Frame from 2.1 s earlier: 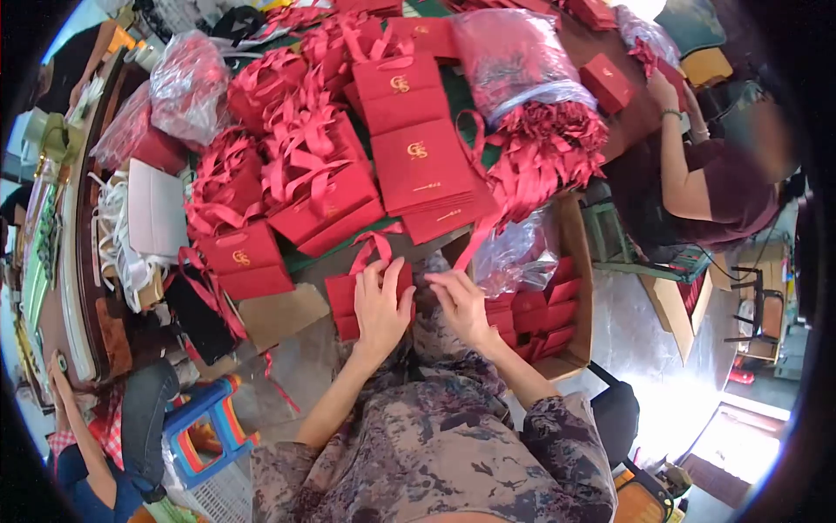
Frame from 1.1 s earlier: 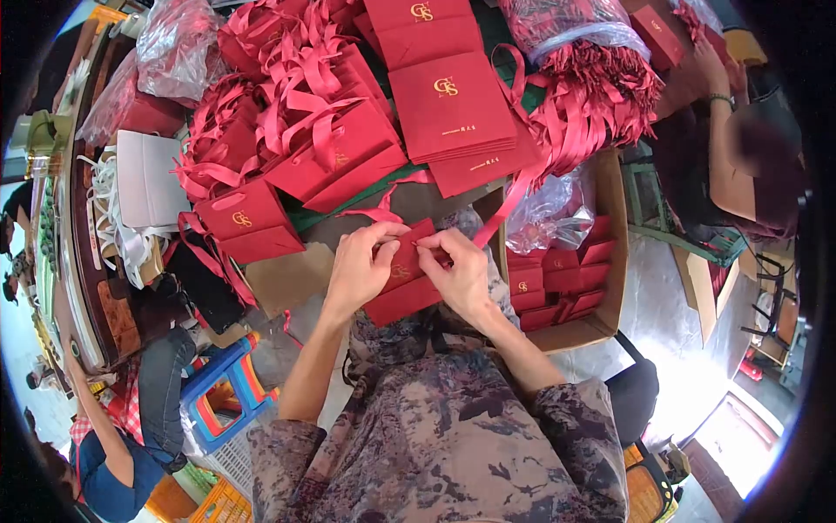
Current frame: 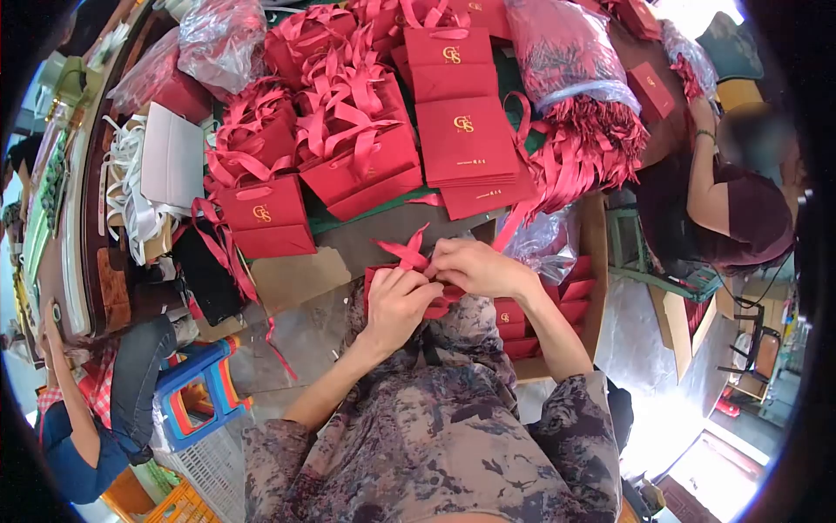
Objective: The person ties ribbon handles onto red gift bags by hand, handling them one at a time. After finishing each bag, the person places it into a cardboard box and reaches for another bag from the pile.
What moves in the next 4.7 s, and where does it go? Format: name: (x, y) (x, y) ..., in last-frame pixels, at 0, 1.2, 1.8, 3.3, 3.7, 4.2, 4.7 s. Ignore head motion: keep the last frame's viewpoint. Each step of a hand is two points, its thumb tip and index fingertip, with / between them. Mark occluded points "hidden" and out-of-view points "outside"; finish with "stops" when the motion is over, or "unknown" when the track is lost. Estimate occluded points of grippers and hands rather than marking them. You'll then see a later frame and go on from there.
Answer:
red gift bag with gold logo: (410, 290) (404, 298) (401, 306) (422, 283) (425, 274) (429, 264) (421, 263)
red ribbon: (506, 235) (458, 282) (431, 262) (452, 256) stops
left hand: (435, 294)/(437, 288) (393, 286)/(387, 266) (376, 296)/(376, 289) (389, 267)/(389, 261) (398, 269)/(400, 261) (391, 272)/(399, 262) (391, 260)/(394, 250)
right hand: (440, 279)/(432, 277) (491, 256)/(488, 253) (405, 295)/(405, 291) (414, 283)/(414, 274) (409, 281)/(414, 277) (404, 279)/(411, 277) (412, 270)/(417, 261)

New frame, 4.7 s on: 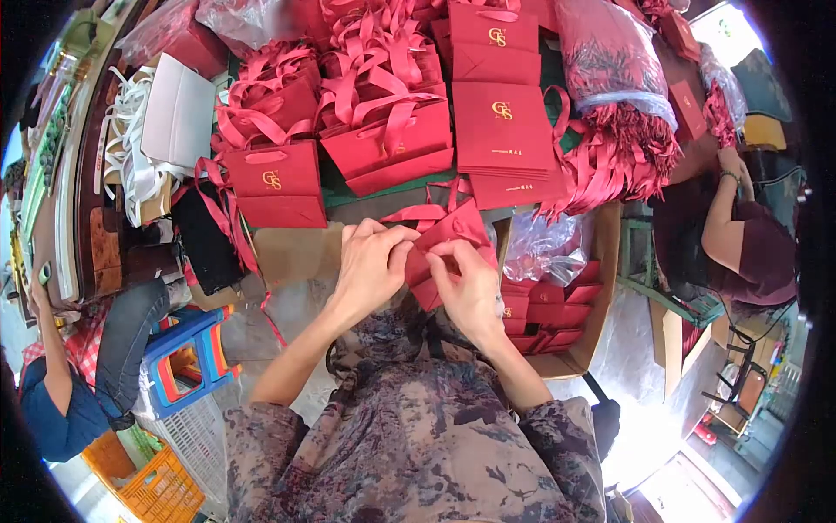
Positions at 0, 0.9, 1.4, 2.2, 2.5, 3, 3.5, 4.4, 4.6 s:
red gift bag with gold logo: (441, 252) (433, 273) (431, 284) (429, 290) (429, 300) (436, 294) (445, 290) (515, 211) (552, 26)
red ribbon: (475, 248) (467, 308) (438, 293) (440, 293) (439, 308) (443, 308) (485, 231) (534, 158) outside
left hand: (410, 246)/(414, 235) (417, 303)/(433, 288) (420, 267)/(412, 259) (435, 257)/(429, 251) (443, 266)/(441, 259) (448, 270)/(446, 258) (432, 306)/(419, 257) (492, 220)/(491, 166) (533, 34)/outside
right hand: (431, 259)/(437, 250) (433, 276)/(434, 270) (435, 220)/(433, 224) (462, 251)/(464, 249) (454, 253)/(453, 247) (459, 254)/(454, 247) (520, 201)/(511, 202) (597, 179)/(590, 158) (573, 194)/(566, 182)

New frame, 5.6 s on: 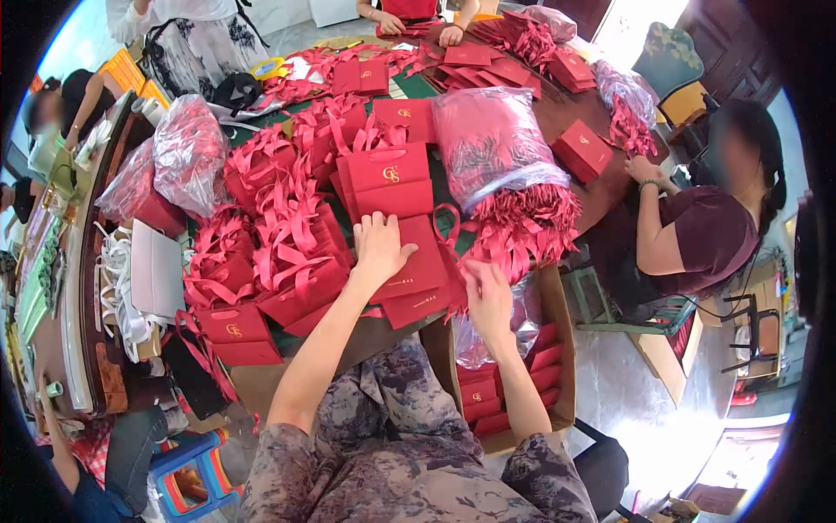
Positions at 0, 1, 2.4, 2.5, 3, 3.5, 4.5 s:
red gift bag with gold logo: (405, 258) (363, 359) (370, 364) (368, 366) (374, 376) (372, 375) (338, 389)
red ribbon: (452, 242) (422, 333) (428, 324) (424, 325) (405, 378) (403, 381) (328, 363)
left hand: (409, 250)/(391, 222) (359, 341)/(357, 326) (368, 346)/(369, 338) (372, 349)/(367, 341) (385, 370)/(383, 367) (376, 364)/(373, 359) (376, 369)/(384, 366)
right hand: (470, 273)/(471, 268) (392, 356)/(388, 343) (379, 343)/(384, 338) (387, 345)/(385, 337) (391, 358)/(381, 353) (391, 327)/(387, 319) (388, 394)/(380, 384)

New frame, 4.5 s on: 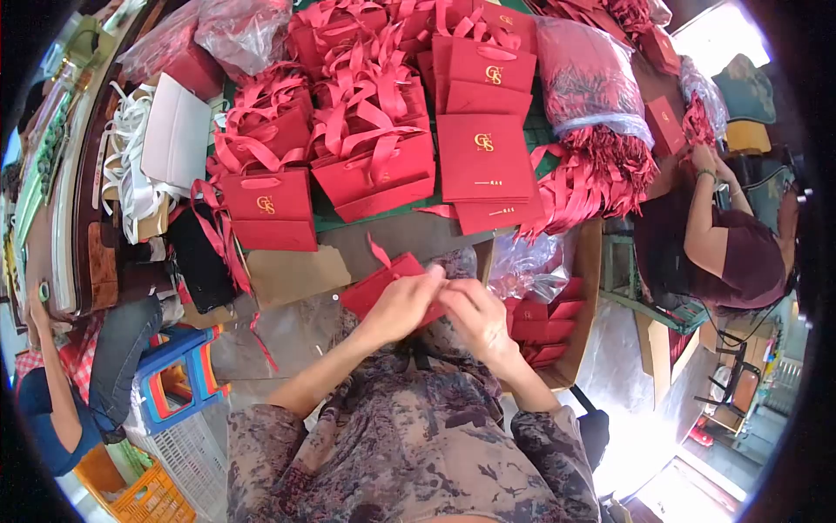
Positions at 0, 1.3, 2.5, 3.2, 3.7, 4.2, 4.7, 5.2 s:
red gift bag with gold logo: (389, 293) (389, 300) (418, 282) (418, 277) (419, 267) (411, 277) (420, 279) (416, 287)
red ribbon: (384, 259) (377, 262) (421, 238) (418, 231) (415, 224) (427, 289) (436, 293) (422, 299)
left hand: (443, 276)/(445, 274) (363, 308)/(349, 293) (383, 266)/(388, 261) (388, 268)/(396, 260) (383, 266)/(395, 255) (394, 280)/(404, 268) (400, 286)/(420, 275) (405, 249)/(397, 246)
right hand: (446, 309)/(443, 295) (402, 306)/(399, 302) (404, 286)/(406, 281) (403, 281)/(407, 277) (393, 271)/(399, 269) (429, 254)/(430, 245) (417, 265)/(418, 260) (431, 217)/(432, 212)

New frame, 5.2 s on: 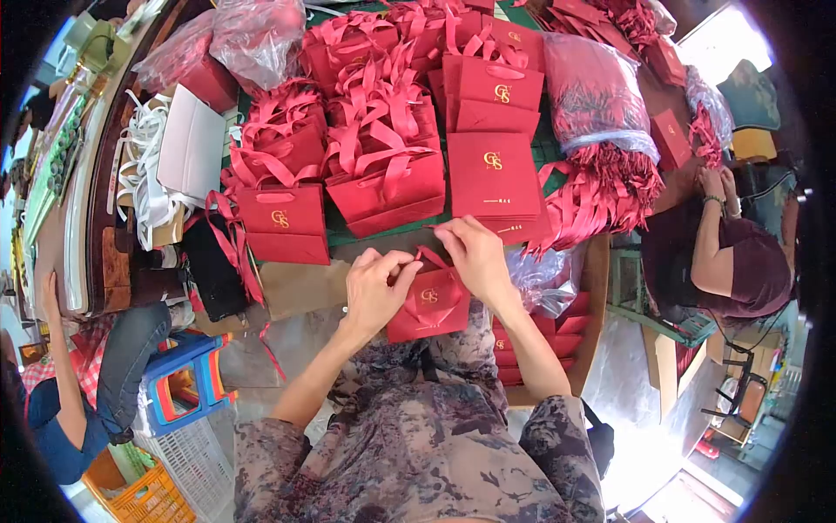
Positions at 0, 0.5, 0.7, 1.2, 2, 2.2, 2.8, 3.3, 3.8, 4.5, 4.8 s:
red gift bag with gold logo: (426, 302) (424, 302) (423, 302) (445, 310) (446, 309) (446, 300) (439, 322) (420, 297) (431, 290) stops
red ribbon: (431, 314) (428, 314) (427, 314) (443, 253) (442, 233) (420, 239) (386, 273) (349, 281) (373, 242) (392, 233) (398, 233)
red ribbon: hidden hidden hidden hidden hidden (558, 235) (543, 248) (518, 274) (528, 265) (521, 265) (521, 266)
left hand: (415, 265)/(408, 262) (415, 261)/(409, 260) (420, 260)/(415, 257) (433, 292)/(425, 265) (408, 315)/(430, 275) (390, 322)/(415, 283) (401, 336)/(408, 321) (441, 257)/(430, 255) (424, 271)/(420, 251) (427, 265)/(433, 252) (430, 266)/(441, 252)
right hand: (441, 234)/(442, 229) (431, 254)/(430, 244) (431, 257)/(429, 245) (455, 225)/(453, 228) (497, 229)/(494, 212) (548, 264)/(547, 247) (518, 278)/(522, 273) (445, 293)/(454, 292) (474, 279)/(475, 279) (459, 268)/(459, 260) (457, 268)/(458, 260)

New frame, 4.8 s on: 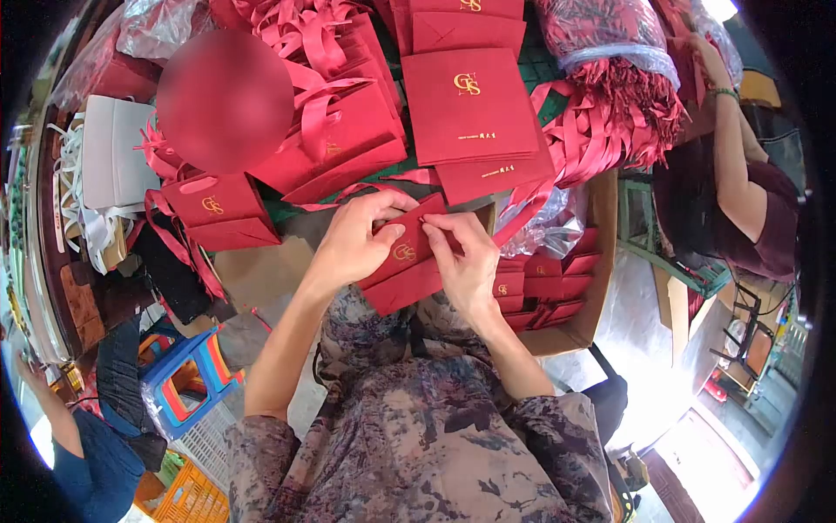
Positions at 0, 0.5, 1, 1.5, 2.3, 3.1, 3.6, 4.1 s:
red gift bag with gold logo: (408, 254) (413, 257) (410, 263) (443, 271) (428, 266) (396, 270) (391, 267) (399, 268)
red ribbon: (353, 194) (370, 193) (369, 196) (381, 209) (405, 191) (385, 185) (361, 200) (366, 202)
red ribbon: (517, 220) (525, 220) (526, 220) (536, 217) (467, 237) (496, 224) (434, 253) (447, 242)
left hand: (398, 229)/(411, 209) (397, 236)/(413, 214) (424, 242)/(419, 225) (435, 266)/(442, 255) (422, 252)/(407, 245) (403, 232)/(404, 214) (348, 271)/(339, 238) (359, 259)/(355, 248)
right hand: (434, 229)/(433, 219) (428, 226)/(434, 218) (431, 243)/(436, 230) (444, 240)/(430, 231) (496, 177)/(493, 167) (590, 224)/(571, 222) (405, 275)/(395, 248) (398, 253)/(402, 245)

